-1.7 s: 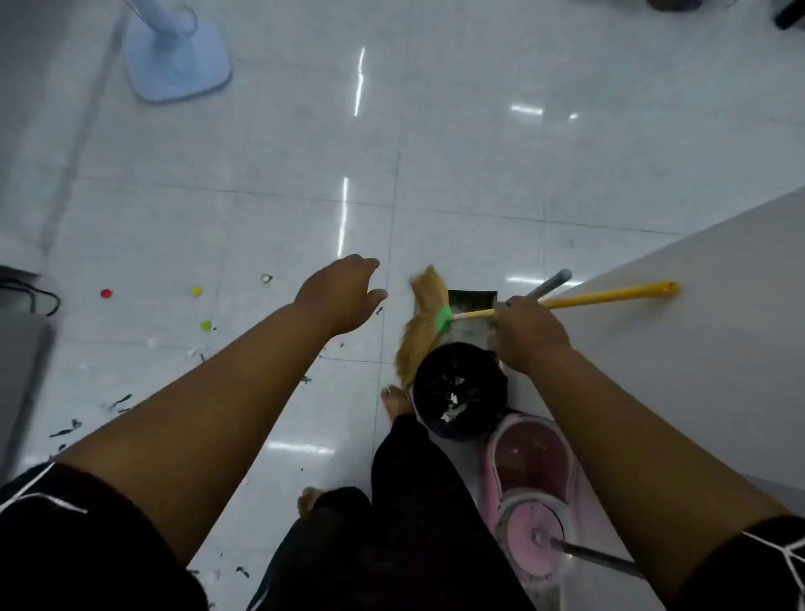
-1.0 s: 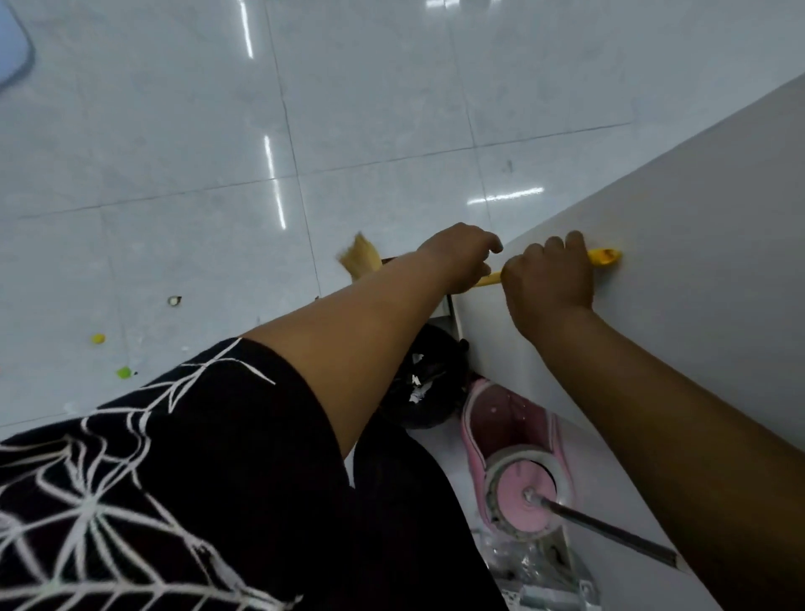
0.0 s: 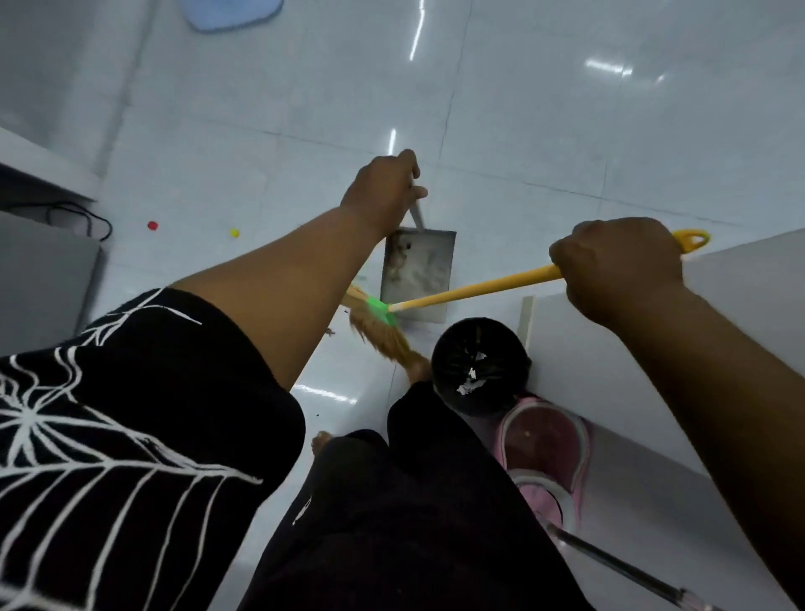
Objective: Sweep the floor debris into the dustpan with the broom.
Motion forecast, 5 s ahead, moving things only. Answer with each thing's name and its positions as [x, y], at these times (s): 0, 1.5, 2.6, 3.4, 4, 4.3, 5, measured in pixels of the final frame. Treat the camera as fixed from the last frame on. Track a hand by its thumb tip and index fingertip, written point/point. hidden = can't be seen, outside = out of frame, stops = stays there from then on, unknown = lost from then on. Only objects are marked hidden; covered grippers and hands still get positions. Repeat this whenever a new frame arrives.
straw broom with yellow handle: [402, 306] [382, 301] [192, 423] [165, 406] [288, 220] [267, 245] [106, 295]
long-handled metal dustpan: [419, 267] [209, 435] [79, 557] [82, 567] [166, 388] [158, 363] [40, 391]
left hand: [419, 185]/[409, 175] [110, 416]/[104, 423] outside outside [6, 425]/[9, 435] [0, 404]/[3, 417] outside
right hand: [593, 269]/[588, 279] [437, 284]/[440, 279] [254, 371]/[242, 373] [272, 359]/[276, 353] [358, 167]/[350, 166] [300, 205]/[291, 205] [145, 190]/[146, 196]

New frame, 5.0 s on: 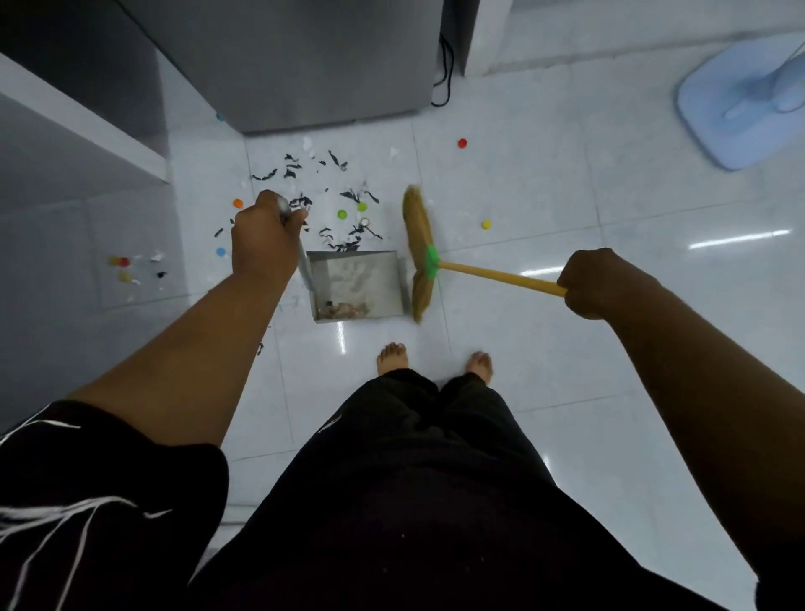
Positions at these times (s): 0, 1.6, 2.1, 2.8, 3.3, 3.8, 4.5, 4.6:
straw broom with yellow handle: [448, 266] hidden hidden [383, 166] [375, 154] [364, 219] [410, 230] [394, 255]
long-handled metal dustpan: [356, 285] [414, 234] [397, 233] [318, 322] [306, 345] [307, 331] [312, 318] [313, 316]
red bottle cap: [462, 142] [462, 142] [437, 154] [352, 193] [352, 193] [351, 213] [350, 238] [338, 262]
left hand: [299, 206]/[286, 215] [321, 210]/[313, 219] [315, 256]/[305, 259] [252, 355]/[244, 363] [238, 373]/[233, 377] [238, 333]/[232, 339] [245, 316]/[239, 319] [250, 314]/[242, 316]

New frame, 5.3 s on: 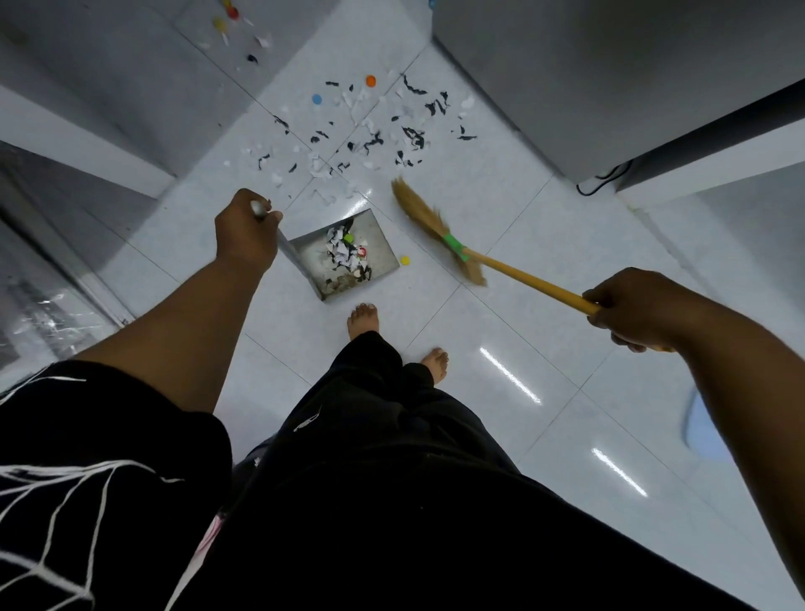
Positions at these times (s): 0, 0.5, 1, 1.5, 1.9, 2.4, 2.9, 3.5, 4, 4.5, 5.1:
straw broom with yellow handle: [473, 256] [403, 285] [435, 259] [385, 246] [463, 176] [596, 113] [527, 76] [501, 34] [436, 92] [426, 23] [361, 96]
long-handled metal dustpan: [343, 254] [326, 262] [310, 263] [274, 276] [281, 249] [360, 165] [366, 152] [338, 181] [326, 207] [306, 218] [295, 213]
red bottle cap: [362, 251] [345, 254] [328, 257] [291, 266] [296, 240] [375, 157] [379, 141] [352, 170] [338, 196] [317, 206] [307, 204]
yellow bottle cap: [405, 261] [356, 282] [337, 283] [313, 290] [317, 266] [380, 198] [385, 184] [364, 208] [354, 227] [337, 233] [328, 228]
green bottle cap: [348, 237] [331, 241] [314, 246] [275, 258] [279, 231] [358, 147] [360, 136] [333, 165] [320, 193] [299, 206] [289, 203]
orange bottle cap: [371, 81] [371, 81] [371, 81] [371, 81] [371, 81] [371, 81] [371, 81] [371, 81] [377, 27] [326, 161] [326, 161]
left hand: [273, 211]/[266, 208] [272, 224]/[268, 219] [232, 236]/[224, 234] [189, 259]/[183, 259] [197, 223]/[181, 220] [276, 145]/[264, 150] [270, 159]/[261, 166] [249, 186]/[237, 194] [240, 214]/[228, 225] [225, 237]/[213, 247] [208, 222]/[201, 230]
right hand: [594, 316]/[586, 316] [532, 340]/[522, 338] [548, 309]/[542, 313] [538, 274]/[526, 259] [590, 217]/[582, 206] [679, 136]/[668, 139] [554, 93]/[555, 91] [633, 69]/[621, 78] [525, 87]/[527, 102] [535, 11]/[542, 21] [461, 67]/[461, 72]

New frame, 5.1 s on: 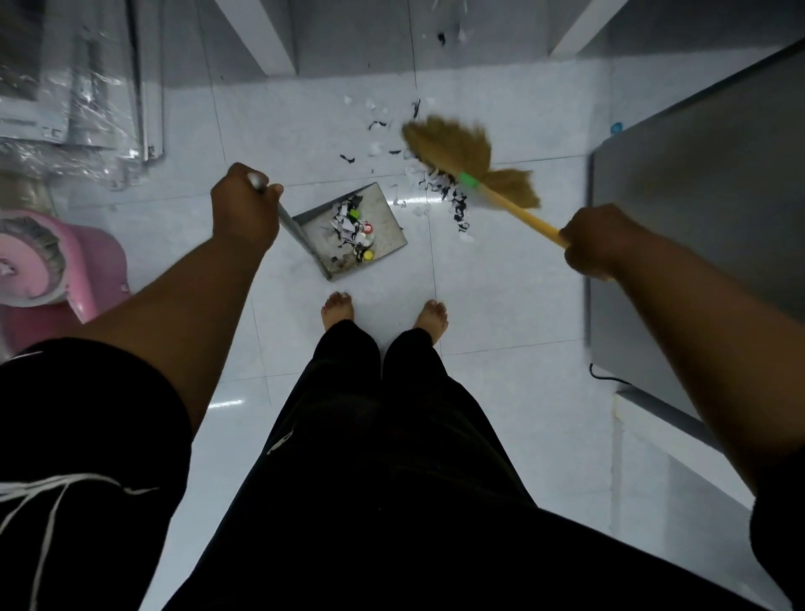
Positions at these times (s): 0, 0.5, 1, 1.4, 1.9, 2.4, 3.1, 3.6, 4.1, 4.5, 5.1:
straw broom with yellow handle: [485, 190] [500, 194] [512, 212] [459, 271] [424, 263] [437, 235] [416, 220] [283, 210] outside [66, 325] [293, 217]
long-handled metal dustpan: [350, 231] [340, 233] [335, 241] [332, 248] [325, 253] [307, 240] [279, 236] [167, 277] [120, 381] [136, 414] [144, 345]
black and white paper scraps: [438, 189] [438, 189] [438, 189] [438, 189] [438, 189] [252, 266] [207, 264] [9, 334] outside [43, 472] [2, 416]
red bottle cap: [367, 228] [353, 237] [353, 237] [353, 237] hidden hidden hidden hidden hidden hidden hidden
yellow bottle cap: [369, 254] [354, 265] [354, 265] [354, 265] [354, 265] [334, 263] [315, 258] [223, 291] [197, 366] [213, 392] [208, 341]
green bottle cap: [355, 213] [340, 223] [340, 223] [340, 223] hidden hidden hidden hidden hidden hidden hidden
orange bottle cap: [412, 211] [412, 211] [412, 211] [407, 217] [319, 233] [286, 220] [256, 217] [132, 263] [90, 375] [116, 412] [110, 340]
light blue bottle cap: [463, 117] [463, 117] [463, 117] [463, 117] [417, 150] [312, 226] [286, 227] [169, 263] [115, 366] [131, 402] [144, 331]
left hand: [271, 181]/[259, 180] [256, 180]/[243, 178] [250, 187]/[238, 186] [261, 205]/[261, 205] [236, 218]/[229, 216] [185, 234]/[182, 234] [157, 226]/[153, 227] [45, 312]/[44, 311] [30, 459]/[31, 463] [70, 516]/[68, 517] [45, 422]/[48, 424]
right hand: [580, 249]/[578, 248] [605, 275]/[600, 266] [639, 319]/[634, 302] [537, 342]/[532, 349] [603, 359]/[583, 340] [604, 317]/[588, 312] [581, 304]/[569, 288] [462, 258]/[455, 238] [90, 246]/[106, 244] [141, 291]/[150, 295] [402, 215]/[406, 221]

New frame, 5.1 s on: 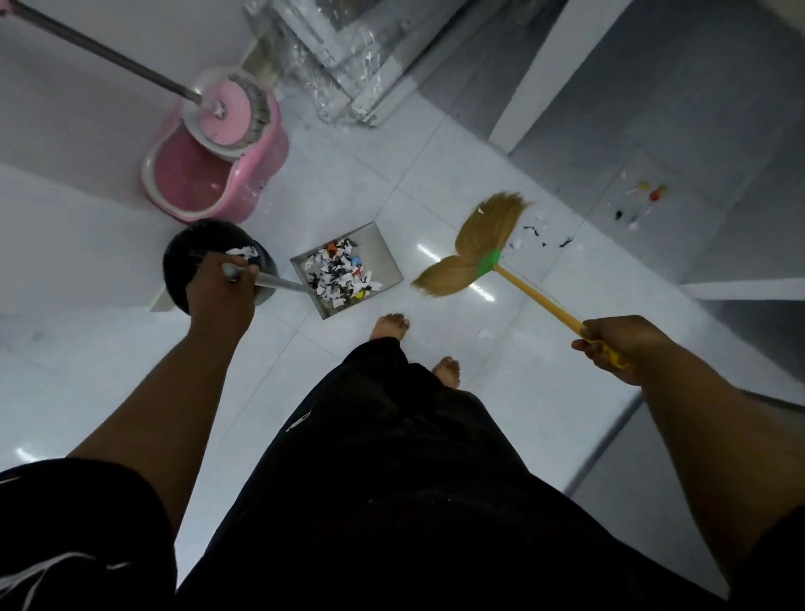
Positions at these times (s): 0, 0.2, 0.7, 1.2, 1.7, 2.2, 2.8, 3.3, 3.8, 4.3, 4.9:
straw broom with yellow handle: [501, 270] [559, 289] [525, 356] [629, 326] [621, 234] [703, 159] [716, 171] [798, 182] [761, 224] [748, 278] outside
long-handled metal dustpan: [346, 270] [385, 258] [448, 270] [469, 297] [519, 242] [560, 180] [600, 187] [630, 214] [636, 230] [628, 237] [662, 265]
black and white paper scraps: [338, 275] [404, 273] [543, 337] [614, 392] [709, 258] [721, 97] [790, 121] outside outside outside outside
yellow bottle cap: [358, 294] [395, 285] [454, 301] [474, 330] [522, 273] [550, 209] [589, 211] [622, 238] [630, 252] [618, 262] [657, 289]
orange bottle cap: [331, 248] [372, 235] [442, 248] [470, 275] [522, 218] [563, 155] [607, 163] [639, 190] [646, 207] [638, 214] [678, 243]
light blue bottle cap: [355, 261] [395, 250] [463, 267] [488, 297] [537, 239] [573, 179] [613, 199] [644, 213] [643, 226] [643, 239] [681, 267]
red bottle cap: [654, 196] [654, 196] [654, 196] [654, 196] [654, 196] [654, 196] [654, 196] [654, 196] [654, 196] [642, 302] [720, 308]
yellow bottle cap: [643, 185] [643, 185] [643, 185] [643, 185] [643, 185] [643, 185] hidden hidden hidden [632, 289] [641, 286]
left hand: [249, 266]/[243, 267] [292, 242]/[283, 242] [355, 223]/[347, 222] [394, 230]/[380, 227] [443, 174]/[431, 172] [513, 117]/[507, 115] [564, 135]/[556, 129] [599, 155]/[590, 148] [602, 169]/[593, 162] [605, 170]/[595, 164] [636, 189]/[640, 186]
right hand: [586, 335]/[581, 339] [638, 375]/[629, 374] [618, 454]/[610, 433] [693, 448]/[686, 425] [681, 317]/[668, 319] [780, 274]/[770, 264] [733, 246]/[722, 252] outside/[804, 287] [739, 313]/[729, 314] [778, 415]/[761, 402] outside

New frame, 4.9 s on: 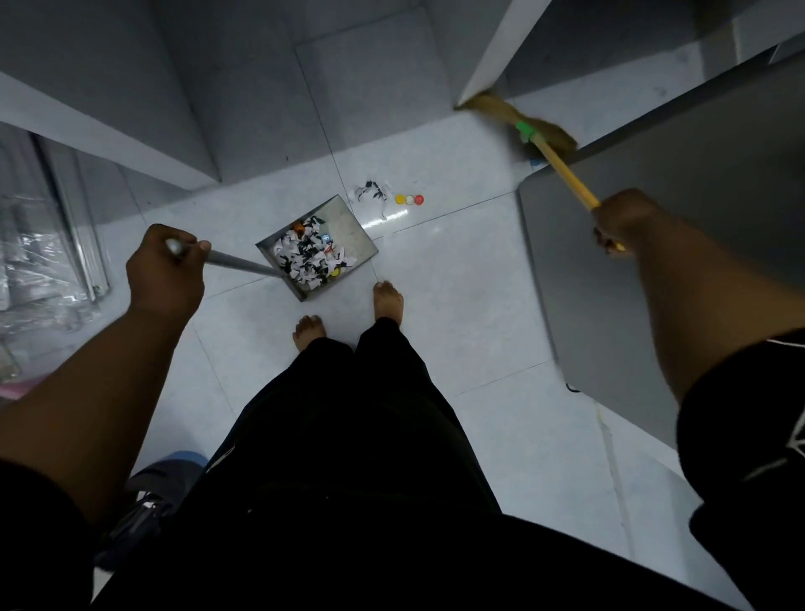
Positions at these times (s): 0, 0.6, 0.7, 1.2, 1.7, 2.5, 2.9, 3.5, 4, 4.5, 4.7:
straw broom with yellow handle: [538, 141] [420, 201] [390, 208] [355, 155] [251, 223] [254, 242] [230, 197] [206, 251] [181, 247] [211, 242] [221, 256]
long-handled metal dustpan: [317, 247] [301, 256] [289, 263] [241, 269] [230, 265] [215, 274] [199, 276] [179, 293] [169, 294] [178, 282] [179, 282]
black and white paper scraps: [308, 253] [292, 263] [281, 270] [232, 276] [220, 271] [208, 278] [193, 282] [173, 300] [164, 301] [173, 288] [174, 289]
yellow bottle cap: [336, 271] [320, 281] [310, 288] [262, 294] [251, 285] [230, 296] [219, 302] [207, 308] [198, 314] [207, 302] [209, 302]
orange bottle cap: [298, 227] [282, 237] [269, 243] [217, 251] [208, 252] [193, 253] [177, 257] [157, 271] [141, 281] [148, 269] [147, 270]
blue bottle cap: [535, 161] [535, 161] [535, 161] [535, 161] [535, 161] [393, 210] [223, 268] [193, 277] [189, 278] [197, 265] [198, 265]
yellow bottle cap: [400, 199] [400, 199] [400, 199] [400, 199] [400, 199] [307, 261] [260, 237] [225, 257] [231, 249] [241, 233] [246, 233]
left hand: [205, 240]/[197, 243] [185, 255]/[174, 256] [173, 259]/[164, 264] [131, 254]/[121, 255] [99, 238]/[110, 239] [115, 245]/[105, 246] [87, 255]/[75, 258] [64, 303]/[56, 303] [60, 302]/[49, 305] [65, 286]/[52, 290] [60, 281]/[48, 286]
right hand: [596, 219]/[595, 233] [462, 295]/[455, 296] [448, 305]/[442, 308] [455, 268]/[456, 269] [405, 300]/[405, 312] [379, 350]/[377, 360] [410, 321]/[399, 323] [338, 303]/[345, 313] [374, 339]/[359, 339] [390, 352]/[382, 357] [387, 360]/[383, 369]

